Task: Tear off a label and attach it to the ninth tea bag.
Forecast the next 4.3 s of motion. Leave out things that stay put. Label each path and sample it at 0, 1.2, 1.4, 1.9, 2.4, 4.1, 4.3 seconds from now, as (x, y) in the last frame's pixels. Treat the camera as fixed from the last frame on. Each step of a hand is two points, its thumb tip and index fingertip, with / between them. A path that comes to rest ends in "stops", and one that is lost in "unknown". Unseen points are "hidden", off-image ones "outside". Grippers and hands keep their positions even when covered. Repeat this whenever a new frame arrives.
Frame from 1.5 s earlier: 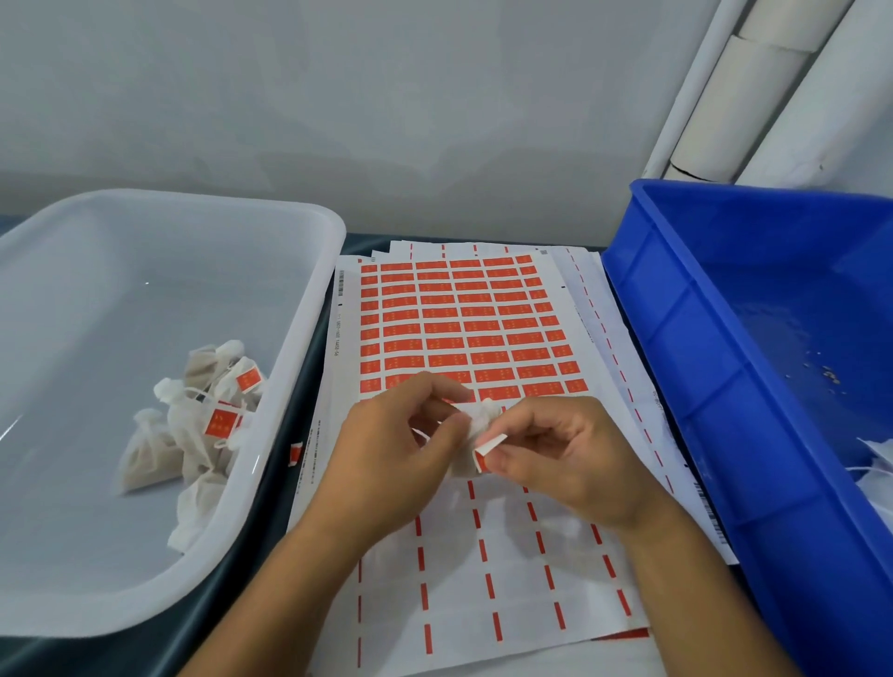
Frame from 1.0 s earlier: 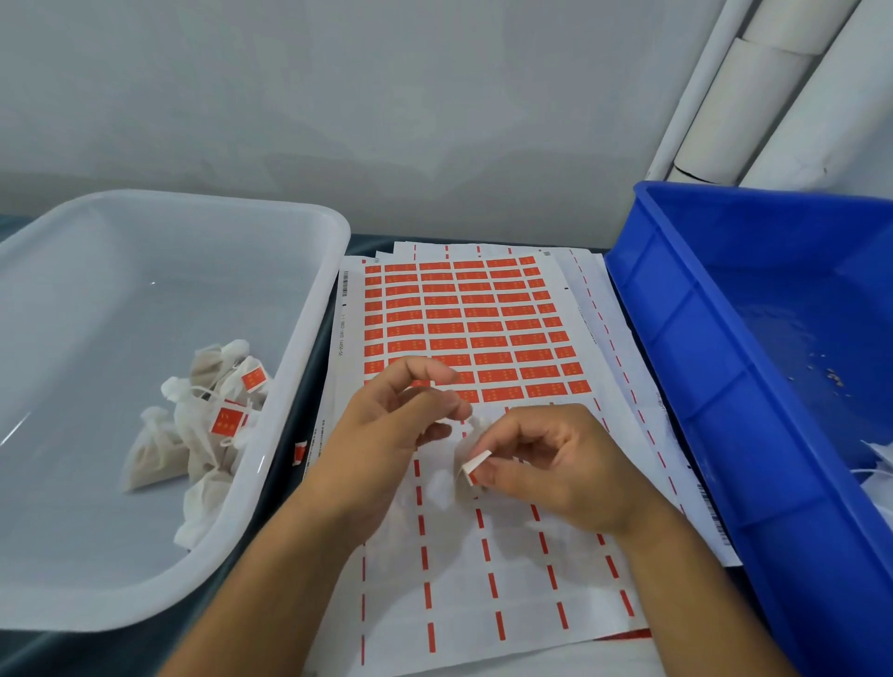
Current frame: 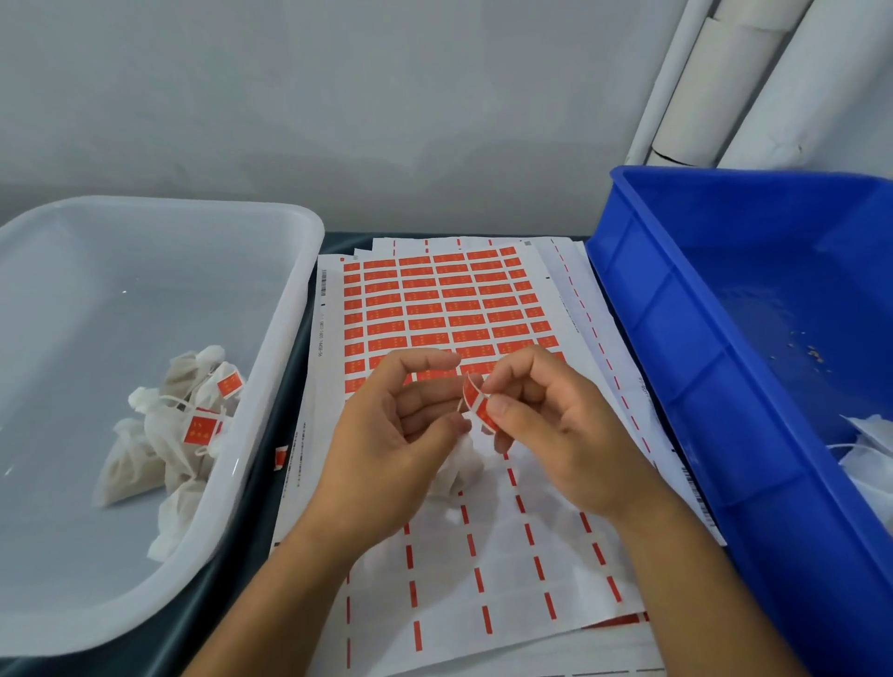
white drawstring tea bag: (458, 468) (468, 480) (469, 472) (434, 436) (446, 451) (212, 397) (212, 397)
red sticker label: (480, 405) (465, 409) (473, 390) (477, 381) (473, 388) hidden hidden
left hand: (465, 421)/(459, 365) (480, 427)/(462, 333) (492, 431)/(473, 344) (485, 409)/(477, 388) (468, 395)/(467, 396) unknown
right hand: (484, 406)/(482, 389) (471, 398)/(472, 392) (484, 383)/(489, 365) (492, 383)/(509, 365) (480, 384)/(475, 366) (228, 273)/(238, 259) (297, 223)/(303, 204)

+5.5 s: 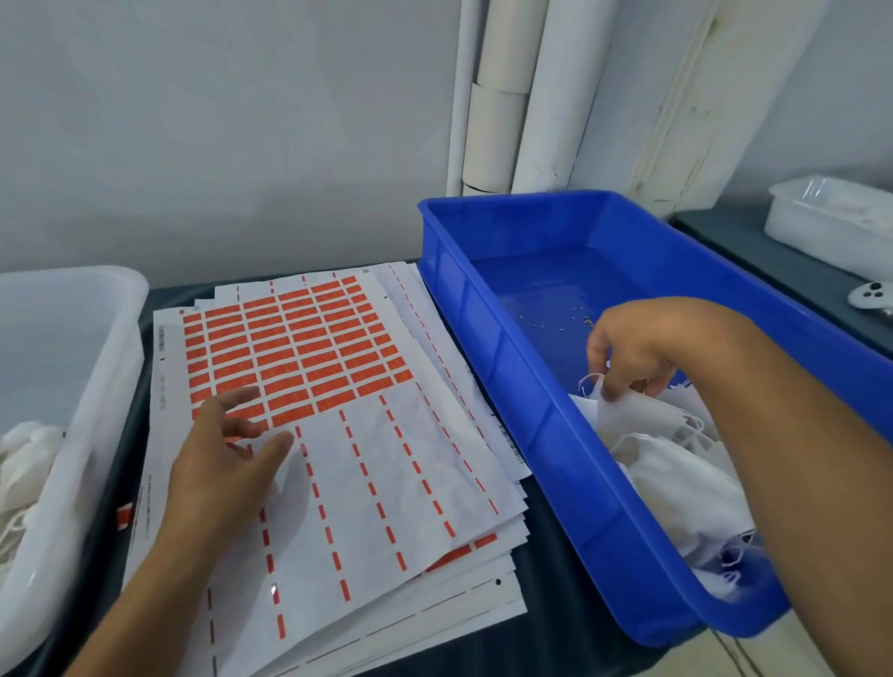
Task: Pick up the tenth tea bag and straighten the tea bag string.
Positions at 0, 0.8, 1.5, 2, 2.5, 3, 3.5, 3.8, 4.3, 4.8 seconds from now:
white drawstring tea bag: (628, 415) (590, 378) (547, 302) (281, 409) (257, 413) (271, 418) (260, 419) (269, 428) (282, 431) (299, 418)
left hand: (296, 431)/(254, 391) (293, 429)/(252, 390) (291, 424)/(253, 389) (252, 400)/(246, 361) (250, 395)/(227, 376) (277, 399)/(259, 377) (310, 425)/(282, 389) (305, 435)/(292, 400) (321, 434)/(312, 421) (292, 410)/(299, 415)
right hand: (610, 399)/(605, 388) (593, 346)/(592, 347) (556, 264)/(549, 272) (267, 340)/(259, 343) (288, 376)/(286, 383) (314, 369)/(305, 405) (310, 365)/(290, 396) (338, 350)/(320, 373) (333, 349)/(310, 370) (322, 354)/(307, 355)

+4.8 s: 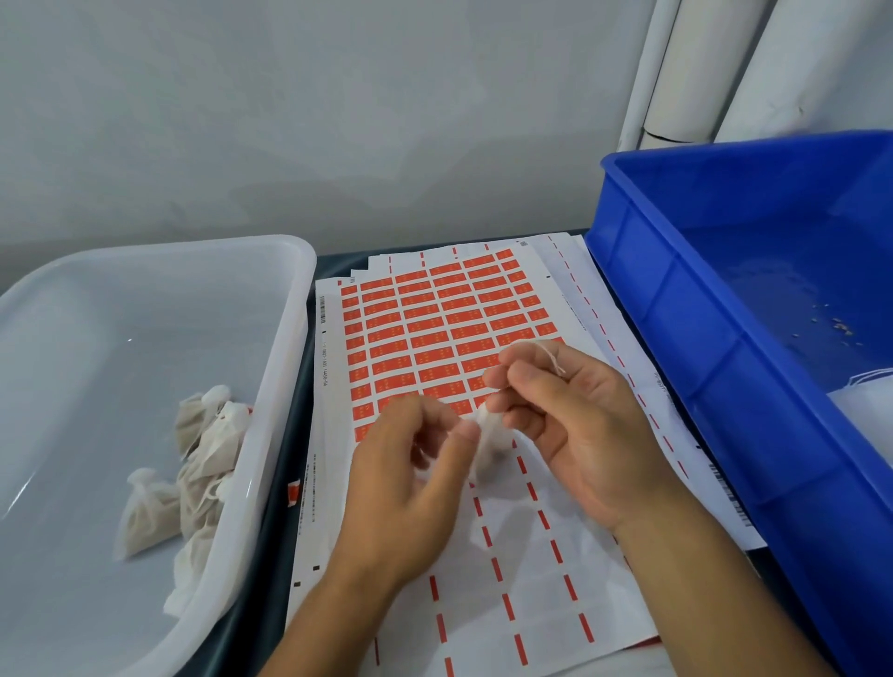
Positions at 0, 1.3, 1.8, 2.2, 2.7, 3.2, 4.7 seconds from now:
white drawstring tea bag: (487, 441) (429, 399) (454, 462) (475, 462) (461, 464) (456, 457) (468, 432)
left hand: (471, 422)/(475, 426) (411, 430)/(435, 452) (479, 447)/(472, 473) (452, 437)/(484, 476) (432, 413)/(467, 467) (402, 392)/(450, 403) (448, 410)/(460, 412)
right hand: (515, 359)/(496, 360) (482, 404)/(479, 400) (450, 438)/(433, 412) (451, 428)/(436, 376) (454, 436)/(446, 423) (439, 471)/(423, 423) (464, 391)/(449, 391)

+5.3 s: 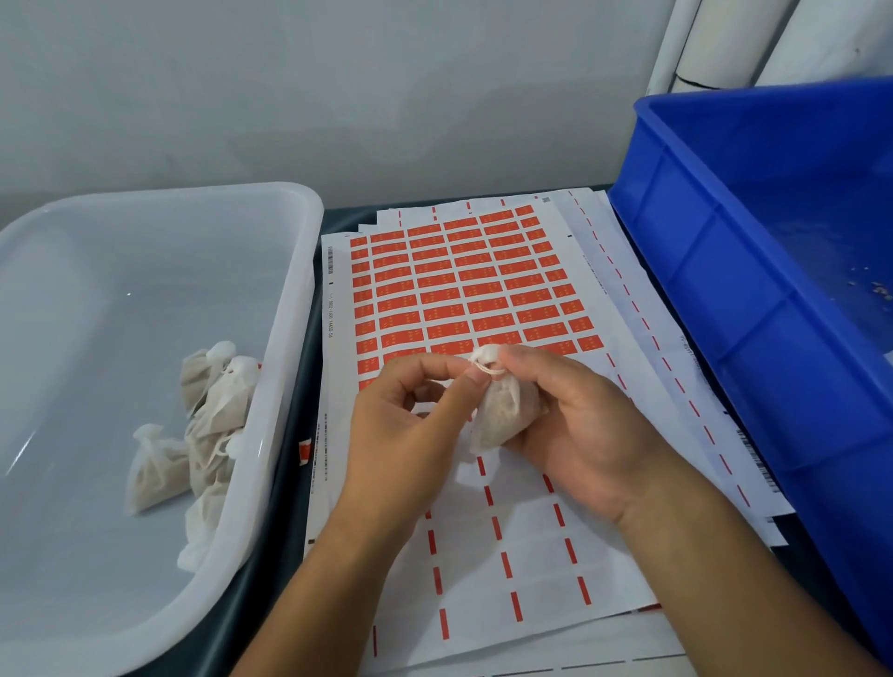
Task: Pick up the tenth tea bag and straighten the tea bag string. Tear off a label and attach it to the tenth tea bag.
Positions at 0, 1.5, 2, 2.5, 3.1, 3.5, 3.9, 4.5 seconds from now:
white drawstring tea bag: (502, 405) (478, 401) (560, 342) (581, 332) (582, 323) (548, 321) (543, 332) (537, 340)
sheet of red labels: (473, 378) (473, 378) (473, 378) (493, 378) (500, 377) (528, 382) (532, 376) (524, 382)
left hand: (480, 365)/(479, 368) (392, 330)/(391, 338) (402, 358)/(359, 319) (407, 376)/(364, 343) (384, 368)/(369, 344) (414, 383)/(369, 349) (411, 371)/(388, 350) (423, 374)/(412, 348)
right hand: (500, 351)/(466, 338) (437, 406)/(444, 360) (553, 314)/(557, 318) (581, 312)/(586, 305) (587, 305)/(591, 302) (548, 304)/(555, 286) (431, 385)/(442, 350) (430, 391)/(439, 359)

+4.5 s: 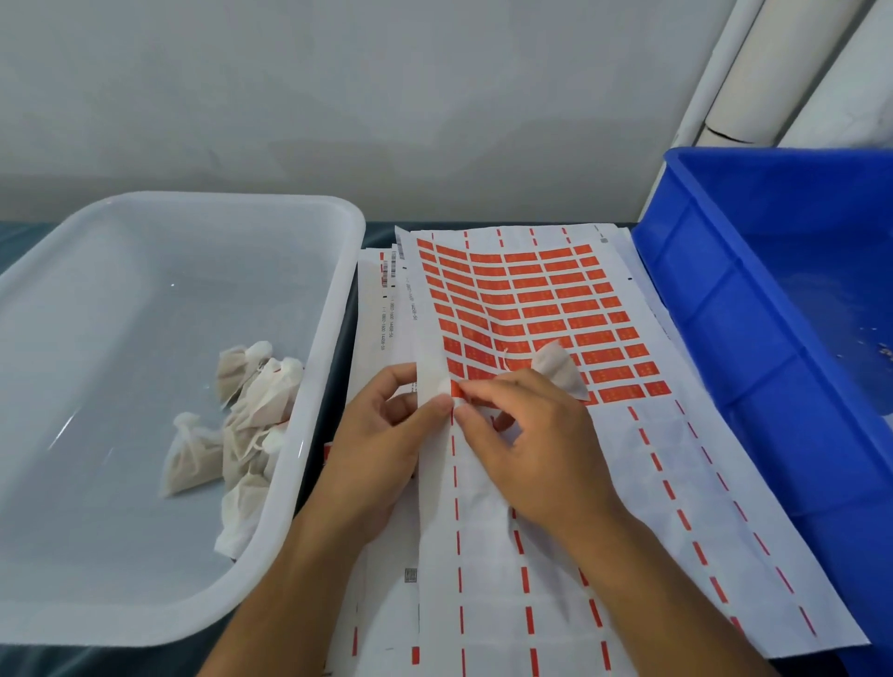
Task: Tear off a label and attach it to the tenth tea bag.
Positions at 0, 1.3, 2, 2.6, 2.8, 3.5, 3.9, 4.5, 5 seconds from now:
white drawstring tea bag: (558, 370) (558, 372) (555, 375) (557, 371) (539, 384) (497, 456) (498, 460) stops
red sticker label: (458, 388) (473, 389) (604, 328) (592, 340) (576, 343) (481, 398) (487, 399) (489, 396) (502, 399)
left hand: (451, 392)/(441, 366) (452, 393)/(415, 357) (493, 406)/(470, 356) (532, 367)/(537, 356) (517, 361)/(519, 351) (496, 409)/(506, 368) (489, 398)/(510, 372) (491, 391)/(484, 343) (497, 391)/(494, 352)
right hand: (456, 409)/(465, 378) (472, 386)/(473, 392) (628, 325)/(609, 320) (603, 334)/(609, 319) (593, 337)/(591, 328) (497, 393)/(515, 380) (502, 396)/(524, 388) (502, 391)/(502, 383) (514, 383)/(508, 387)

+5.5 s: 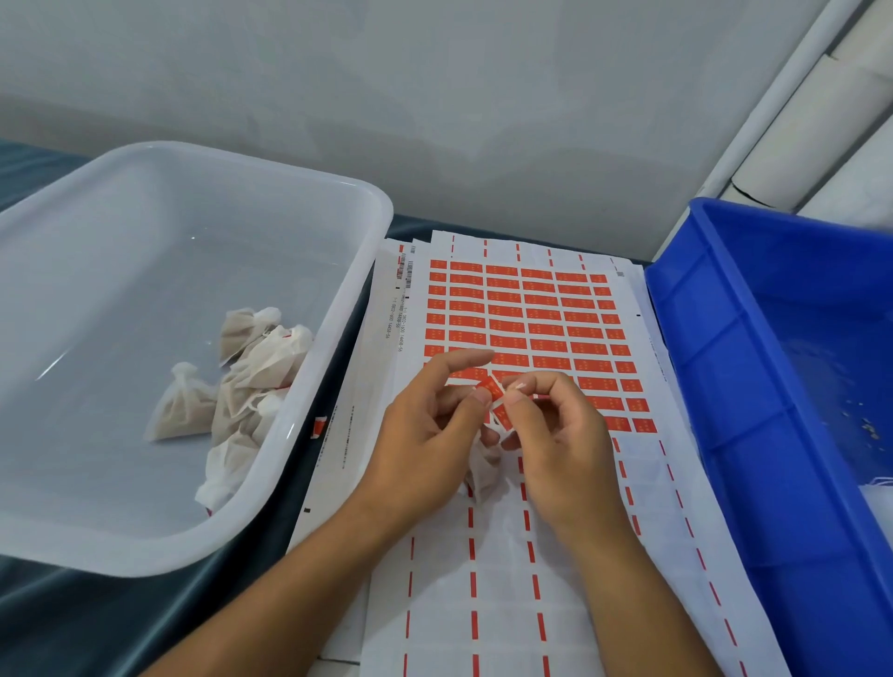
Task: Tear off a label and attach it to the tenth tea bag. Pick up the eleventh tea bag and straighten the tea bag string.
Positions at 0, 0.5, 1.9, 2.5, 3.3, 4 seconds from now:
white drawstring tea bag: (484, 469) (482, 469) (492, 433) (184, 383) (167, 492) (167, 492)
red sticker label: (495, 396) (489, 397) (520, 383) (199, 296) (133, 516) hidden
left hand: (486, 390)/(495, 353) (494, 390)/(478, 371) (527, 418)/(488, 362) unknown
right hand: (512, 389)/(507, 389) (507, 389)/(515, 382) (532, 380)/(524, 381) (204, 254)/(193, 274) (502, 310)/(502, 273) outside/(851, 493)

